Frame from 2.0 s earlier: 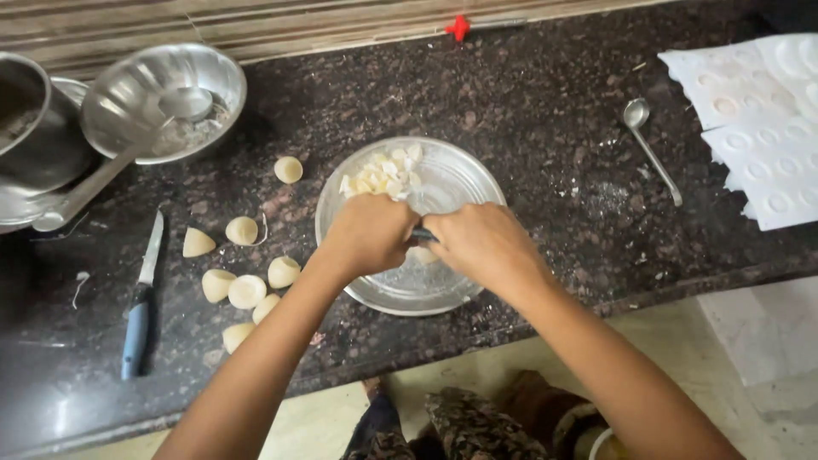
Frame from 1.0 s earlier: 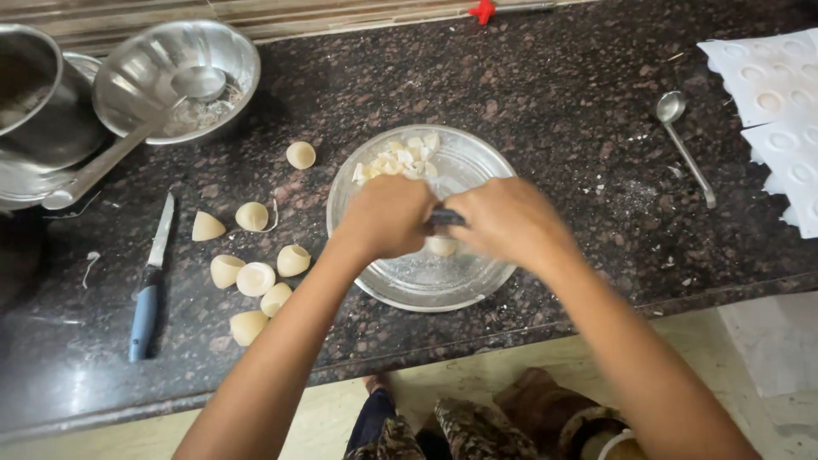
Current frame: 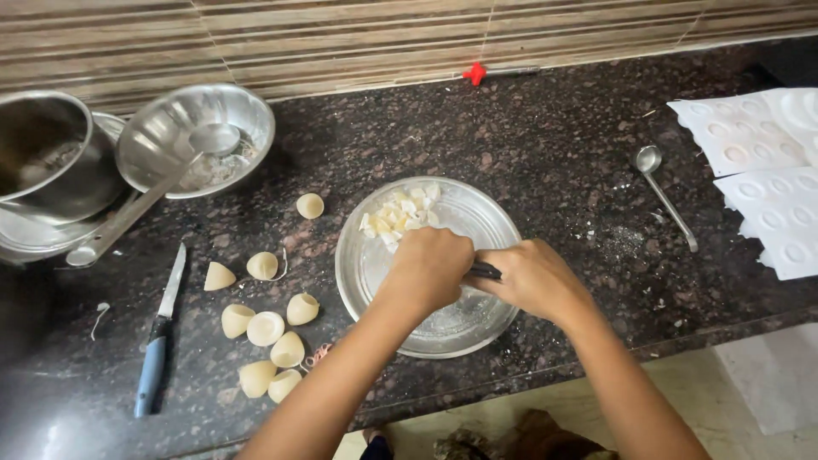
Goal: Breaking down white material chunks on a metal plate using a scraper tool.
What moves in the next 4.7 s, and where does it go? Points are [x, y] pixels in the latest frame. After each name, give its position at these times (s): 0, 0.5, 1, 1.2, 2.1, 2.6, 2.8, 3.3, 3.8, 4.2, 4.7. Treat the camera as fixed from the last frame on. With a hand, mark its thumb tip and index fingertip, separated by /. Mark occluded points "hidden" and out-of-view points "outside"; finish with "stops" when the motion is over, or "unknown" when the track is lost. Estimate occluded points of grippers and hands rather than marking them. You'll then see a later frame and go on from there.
metal bench scraper with dark handle: [478, 271] [434, 264] [466, 270] [445, 270] [449, 263] [443, 261] [434, 264] [439, 261] [420, 240] [423, 247] [456, 221]
large off-white chunk: [434, 289] [434, 289] [434, 289] [434, 289] [434, 289] [434, 289] [434, 289] [434, 289] [434, 289] [434, 289] [409, 284]
left hand: [447, 280]/[448, 272] [416, 276]/[415, 273] [435, 282]/[434, 272] [422, 284]/[422, 278] [420, 279]/[419, 270] [422, 269]/[417, 260] [429, 278]/[417, 267] [412, 261]/[414, 255] [410, 262]/[408, 242] [402, 270]/[411, 239] [401, 284]/[386, 244]
right hand: [468, 287]/[474, 267] [440, 277]/[447, 268] [452, 283]/[462, 268] [443, 285]/[451, 270] [440, 275]/[448, 263] [437, 280]/[442, 264] [438, 280]/[438, 264] [427, 272]/[437, 258] [415, 259]/[415, 243] [415, 269]/[417, 251] [457, 226]/[466, 215]

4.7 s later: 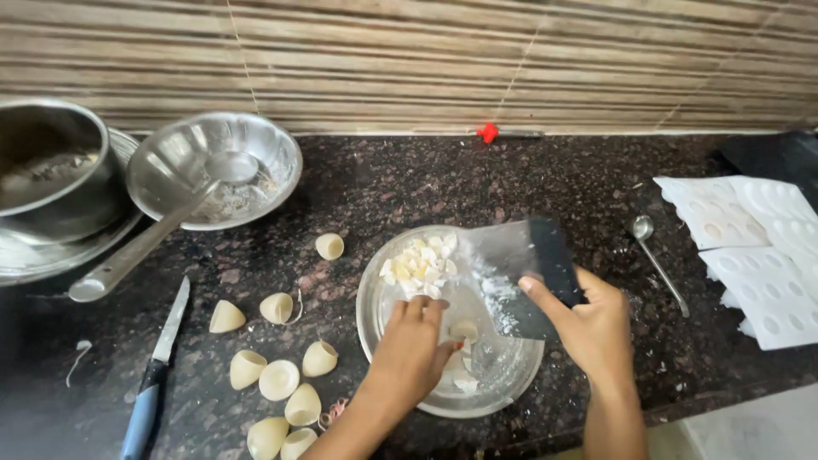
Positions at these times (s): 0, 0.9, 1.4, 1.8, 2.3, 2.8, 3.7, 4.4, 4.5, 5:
metal bench scraper with dark handle: [518, 279] [519, 335] [549, 299] [522, 309] [483, 295] [476, 291] [475, 287] [490, 299] [485, 295] [483, 295]
large off-white chunk: [439, 333] [396, 320] hidden hidden hidden hidden [389, 326] stops
left hand: [451, 337]/[435, 294] [399, 318]/[394, 306] [444, 360]/[438, 330] [451, 341]/[442, 337] [444, 338]/[449, 338] [440, 334]/[453, 333] [480, 237]/[484, 244] [497, 258]/[495, 264] [489, 250]/[492, 257] [492, 245]/[490, 254]
right hand: [521, 285]/[525, 273] [533, 335]/[533, 325] [558, 312]/[566, 294] [534, 321]/[540, 309] [495, 313]/[511, 301] [485, 311]/[509, 284] [477, 294]/[494, 274] [485, 320]/[504, 301] [483, 309]/[501, 289] [481, 305]/[500, 285]

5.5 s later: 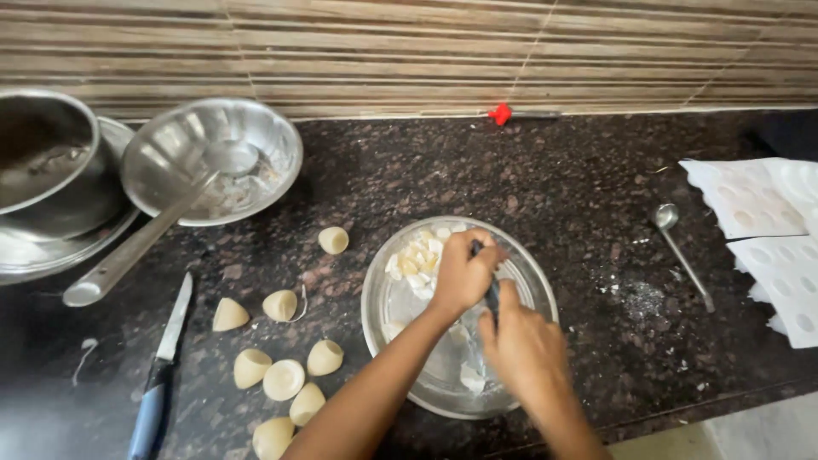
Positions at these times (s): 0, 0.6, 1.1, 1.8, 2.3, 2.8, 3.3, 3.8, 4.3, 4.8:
metal bench scraper with dark handle: [486, 302] [522, 361] [498, 357] [472, 340] [442, 290] [454, 294] [513, 302] [517, 307] [495, 294] [487, 277]
large off-white chunk: [394, 332] [400, 339] [402, 338] [373, 316] [374, 312] [408, 335] [457, 340] [461, 331] [466, 327] [469, 322]
small white broken piece: [473, 379] [470, 378] [457, 368] hidden hidden hidden hidden hidden hidden hidden
left hand: [497, 255]/[496, 264] [416, 350]/[414, 309] [405, 353]/[407, 322] [388, 324]/[378, 298] [388, 322]/[379, 298] [424, 351]/[412, 322] [457, 344]/[451, 323] [465, 352]/[457, 317] [468, 339]/[464, 315] [467, 335]/[461, 312]
right hand: [484, 316]/[504, 298] [578, 360]/[544, 344] [537, 341]/[502, 338] [514, 324]/[480, 325] [487, 298]/[457, 265] [503, 299]/[474, 272] [527, 314]/[537, 312] [526, 321]/[538, 318] [506, 308]/[528, 290] [497, 295]/[523, 270]

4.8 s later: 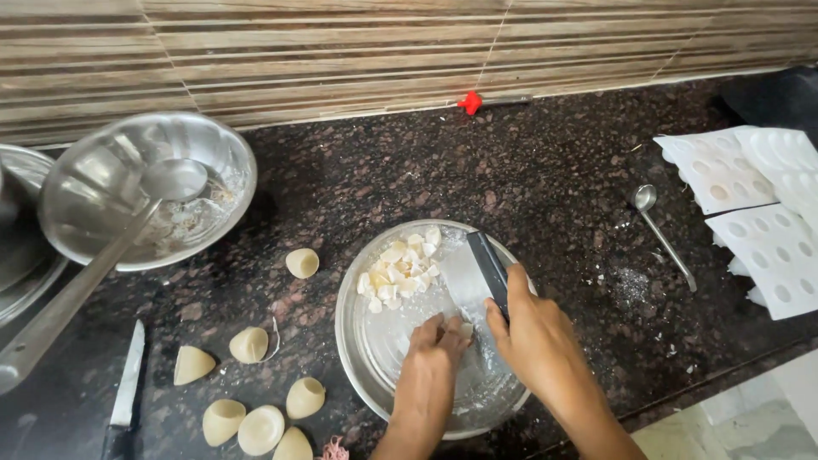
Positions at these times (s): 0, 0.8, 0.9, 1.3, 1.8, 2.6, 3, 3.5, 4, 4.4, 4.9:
metal bench scraper with dark handle: [478, 284] [478, 288] [486, 294] [496, 303] [483, 296] [483, 274] [517, 302] [512, 309] [487, 311] [482, 311] [460, 309]
large off-white chunk: [463, 331] [463, 328] [468, 337] [475, 345] [473, 340] [471, 343] [470, 354] [459, 340] [456, 344] [457, 346] [455, 351]
left hand: [462, 345]/[453, 320] [464, 342]/[454, 319] [473, 350]/[465, 326] [478, 357]/[470, 333] [476, 353]/[466, 333] [481, 360]/[459, 342] [477, 370]/[465, 333] [467, 355]/[454, 331] [452, 358]/[451, 337] [459, 363]/[451, 337] [459, 369]/[451, 342]
right hand: [490, 303]/[515, 272] [486, 310]/[507, 291] [496, 317]/[517, 295] [506, 322]/[533, 297] [495, 315]/[519, 289] [499, 301]/[512, 282] [532, 316]/[550, 312] [521, 323]/[540, 316] [506, 322]/[529, 287] [497, 322]/[505, 282] [478, 329]/[482, 297]

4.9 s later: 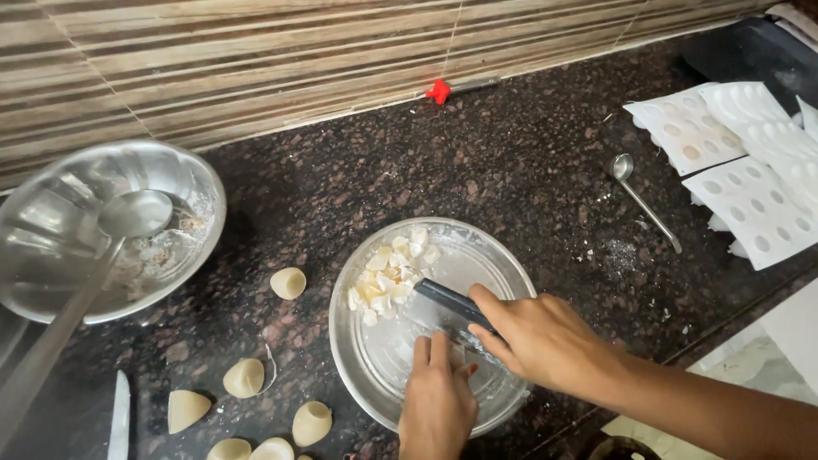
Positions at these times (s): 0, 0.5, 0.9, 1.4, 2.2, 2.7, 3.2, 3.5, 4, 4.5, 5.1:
metal bench scraper with dark handle: [455, 312] [448, 315] [438, 315] [490, 286] [521, 298] [533, 307] [510, 286] [472, 317] [494, 349] [484, 348] [482, 347]
large off-white chunk: [456, 354] [459, 356] [459, 347] [449, 339] [446, 361] [455, 358] [459, 353] [460, 358] [475, 379] stops
left hand: [462, 371]/[451, 345] [467, 366]/[449, 344] [460, 362]/[449, 330] [435, 363]/[451, 324] [446, 387]/[444, 347] [472, 379]/[443, 350] [476, 375]/[450, 354] [478, 379]/[455, 357] [499, 363]/[473, 328] [460, 379]/[453, 363] [455, 369]/[459, 360]
right hand: [476, 329]/[475, 296] [468, 333]/[466, 305] [459, 329]/[465, 312] [506, 301]/[513, 273] [538, 309]/[549, 288] [546, 319]/[554, 303] [517, 302]/[528, 283] [486, 330]/[486, 292] [497, 361]/[482, 329] [491, 358]/[494, 342] [492, 354]/[491, 342]

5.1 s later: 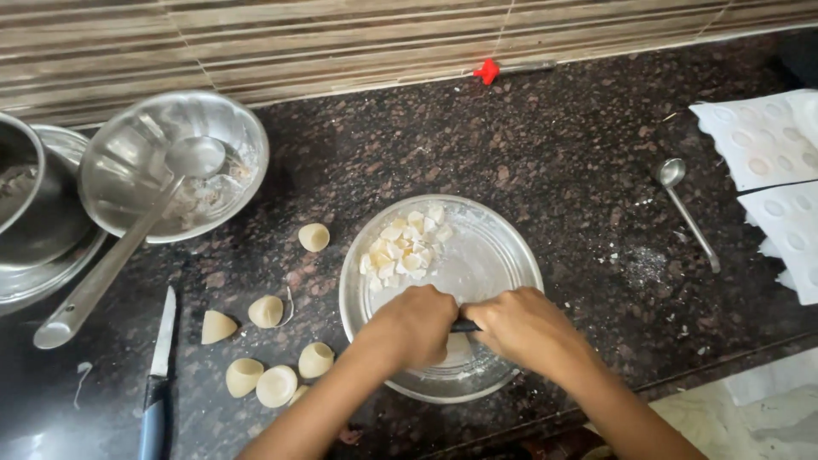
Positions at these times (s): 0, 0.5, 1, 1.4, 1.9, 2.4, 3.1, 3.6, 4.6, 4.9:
metal bench scraper with dark handle: [463, 327] [500, 271] [466, 303] [458, 314] [460, 312] [442, 301] [455, 326] [461, 323] [460, 323] [455, 316]
large off-white chunk: [452, 354] [452, 354] [437, 327] stops
left hand: [432, 341]/[438, 334] [443, 358]/[435, 317] [421, 339]/[416, 314] [463, 236]/[454, 222] [463, 269]/[458, 269] [434, 248]/[440, 258] [450, 275]/[453, 279] [450, 268]/[454, 276] [436, 271]/[441, 282] [431, 271]/[442, 278]
right hand: [471, 335]/[474, 325] [510, 302]/[520, 289] [478, 323]/[494, 301] [455, 329]/[463, 289] [455, 322]/[465, 290] [438, 311]/[445, 275] [450, 330]/[456, 297] [454, 331]/[458, 292] [462, 334]/[457, 303] [466, 333]/[457, 304]

